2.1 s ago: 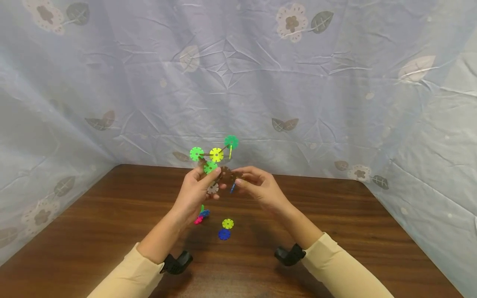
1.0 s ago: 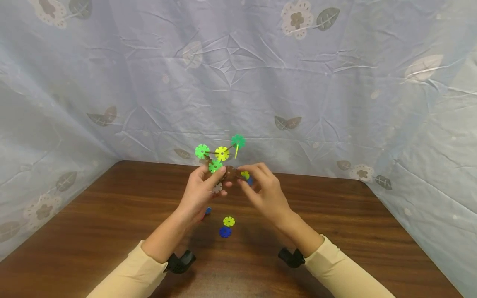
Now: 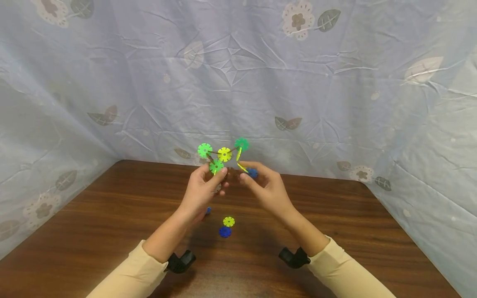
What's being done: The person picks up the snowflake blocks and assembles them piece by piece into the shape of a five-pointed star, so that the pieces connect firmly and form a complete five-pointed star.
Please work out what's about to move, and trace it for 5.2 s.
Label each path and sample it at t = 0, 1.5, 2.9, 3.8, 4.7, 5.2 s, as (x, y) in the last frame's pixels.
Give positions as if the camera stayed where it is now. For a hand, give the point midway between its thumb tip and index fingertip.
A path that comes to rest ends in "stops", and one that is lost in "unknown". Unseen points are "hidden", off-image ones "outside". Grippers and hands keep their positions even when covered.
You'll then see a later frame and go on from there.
dark blue snowflake disc: (225, 232) (225, 232) (225, 232) (225, 233) (235, 229) (250, 180)
left hand: (225, 171) (225, 170) (233, 172) (231, 171) (233, 173) (237, 177)
right hand: (239, 171) (245, 181) (236, 184) (225, 232) (233, 225) (250, 179)

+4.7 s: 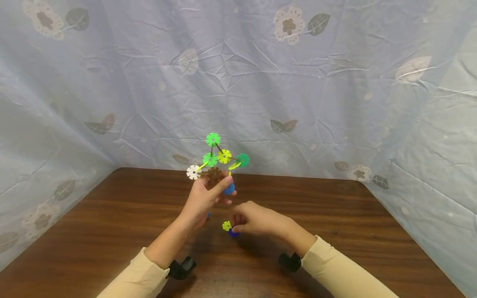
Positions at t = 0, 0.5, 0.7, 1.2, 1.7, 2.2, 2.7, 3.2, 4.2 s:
multicolored snowflake block star assembly: (218, 166) (223, 168) (223, 168) (226, 169) (227, 169) (226, 167) (222, 164) (215, 160) (211, 159)
dark blue snowflake disc: (233, 233) (246, 183) (245, 179) (245, 176) (243, 178) (241, 178) (236, 173) (230, 168) (226, 167)
left hand: (230, 177) (233, 180) (235, 181) (238, 183) (239, 184) (237, 183) (231, 180) (224, 173) (221, 172)
right hand: (232, 228) (247, 182) (247, 178) (248, 175) (247, 177) (243, 178) (248, 172) (222, 193) (198, 218)

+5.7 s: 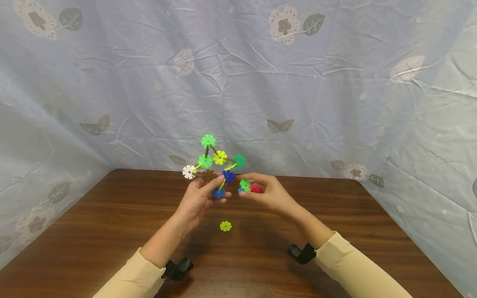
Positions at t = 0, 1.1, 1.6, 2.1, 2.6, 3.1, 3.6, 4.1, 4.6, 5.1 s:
multicolored snowflake block star assembly: (213, 167) (222, 172) stops
dark blue snowflake disc: (228, 176) (234, 185) (235, 185) (235, 184) (233, 184) (231, 182) (231, 181) (232, 183) (234, 184) (231, 181)
right hand: (236, 186) (243, 183) (243, 183) (243, 183) (248, 179) (242, 186) (241, 183) (243, 181) (241, 183) (238, 181)

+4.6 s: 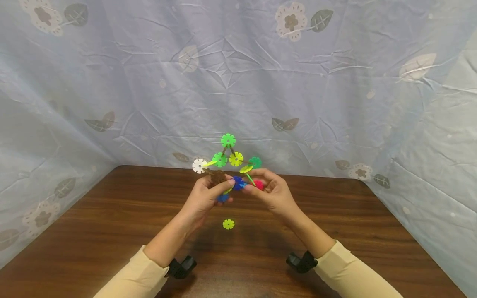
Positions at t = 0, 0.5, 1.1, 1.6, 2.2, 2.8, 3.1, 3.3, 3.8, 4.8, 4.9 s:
multicolored snowflake block star assembly: (228, 169) (225, 167) (225, 165) (226, 160) (224, 160) (220, 158) (218, 156) (212, 152) (212, 152) stops
dark blue snowflake disc: (238, 183) (235, 180) (232, 178) (232, 173) (226, 174) (220, 172) (218, 170) (212, 166) stops
pink, green and blue snowflake cluster: (252, 183) (248, 181) (246, 180) (247, 176) (242, 178) (236, 177) (232, 178) (226, 174) stops
yellow snowflake disc: (228, 223) (228, 223) (228, 223) (228, 223) (228, 223) (228, 223) (228, 223) (228, 223) (229, 224) (249, 174) (255, 167)
left hand: (232, 181) (230, 178) (227, 176) (230, 172) (239, 181) (235, 178) (232, 176) (228, 171) (226, 170) (232, 173) (232, 173)
right hand: (245, 181) (242, 179) (242, 178) (245, 173) (239, 177) (236, 180) (239, 180) (242, 187) (227, 225) (249, 174) (256, 167)

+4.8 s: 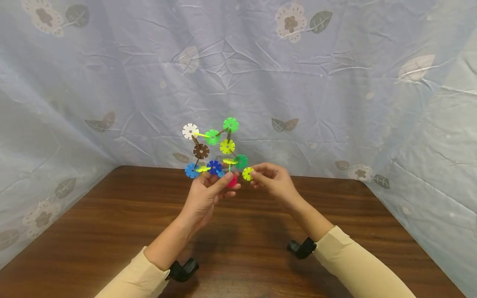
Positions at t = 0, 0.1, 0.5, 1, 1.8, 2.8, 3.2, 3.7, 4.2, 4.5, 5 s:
multicolored snowflake block star assembly: (215, 153) (215, 153) (220, 157) (225, 159) (227, 159) (227, 158) (228, 161) (234, 161) (240, 157) stops
dark blue snowflake disc: (215, 167) (214, 167) (219, 171) (223, 173) (224, 173) (224, 172) (224, 176) (228, 174) (231, 168) (231, 167) (224, 164)
pink, green and blue snowflake cluster: (229, 175) (229, 175) (233, 181) (237, 184) (238, 185) (237, 185) (237, 189) (238, 190) (238, 188) (235, 188) (227, 184)
yellow snowflake disc: (248, 174) (255, 167) (254, 165) (243, 168) (240, 170) (241, 170) (241, 174) (244, 175) (248, 174) (247, 174) (240, 172)
left hand: (231, 173) (231, 173) (234, 176) (238, 180) (238, 181) (237, 181) (237, 184) (242, 182) (242, 180) (242, 176) (236, 171)
right hand: (249, 174) (255, 167) (257, 163) (246, 166) (243, 168) (251, 159) (247, 167) (251, 168) (257, 167) stops

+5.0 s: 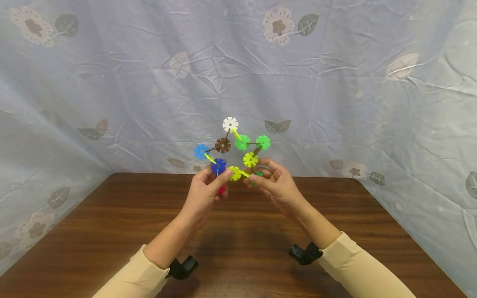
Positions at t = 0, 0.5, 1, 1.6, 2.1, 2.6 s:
multicolored snowflake block star assembly: (234, 157) (235, 159) (235, 162) (236, 167) (235, 169) hidden
dark blue snowflake disc: (218, 166) (220, 167) (220, 170) (221, 174) (221, 176) hidden
yellow snowflake disc: (235, 173) (236, 175) (237, 178) (239, 182) (238, 184) hidden
left hand: (231, 172) (232, 173) (231, 178) (235, 182) (233, 183) unknown

